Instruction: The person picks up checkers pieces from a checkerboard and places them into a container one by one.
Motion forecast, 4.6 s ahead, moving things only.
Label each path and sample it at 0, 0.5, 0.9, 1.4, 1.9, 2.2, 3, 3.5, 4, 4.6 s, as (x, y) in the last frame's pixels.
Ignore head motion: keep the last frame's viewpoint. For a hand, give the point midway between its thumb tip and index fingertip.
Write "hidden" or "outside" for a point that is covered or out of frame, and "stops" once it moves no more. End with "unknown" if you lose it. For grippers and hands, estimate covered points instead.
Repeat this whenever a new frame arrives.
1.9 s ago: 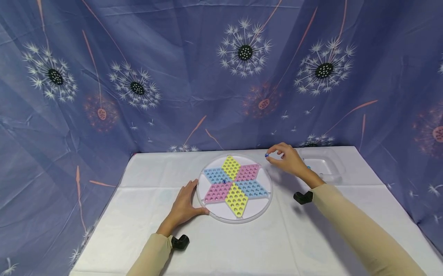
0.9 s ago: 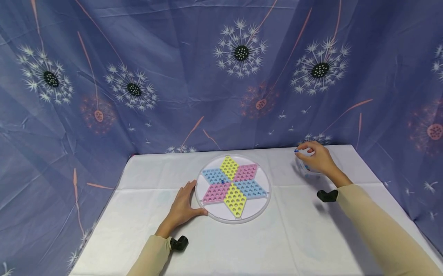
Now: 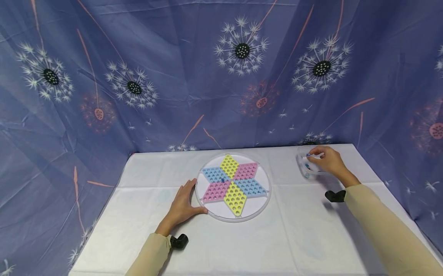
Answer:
right hand: (312, 156) (312, 156) (312, 154) (312, 155) (311, 151) (308, 147) (297, 144) (280, 145) (261, 150) (239, 164)

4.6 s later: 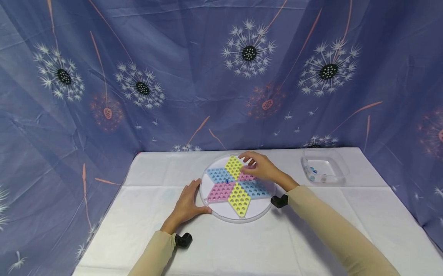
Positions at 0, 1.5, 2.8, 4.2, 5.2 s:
blue glass marble: (227, 181) (227, 181) (227, 181) (228, 162) (243, 156)
right hand: (243, 165) (231, 184) (231, 184) (232, 164) (247, 159)

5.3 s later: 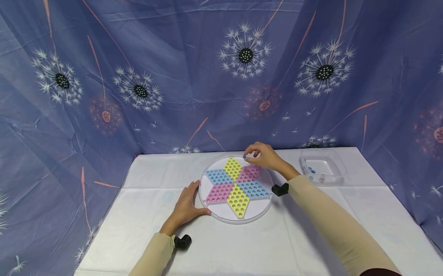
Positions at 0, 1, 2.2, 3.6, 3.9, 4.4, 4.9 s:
blue glass marble: (244, 156) (278, 149) (309, 151) (309, 160) (309, 160) (310, 168) (310, 168)
right hand: (249, 159) (281, 150) (313, 152) (313, 162) stops

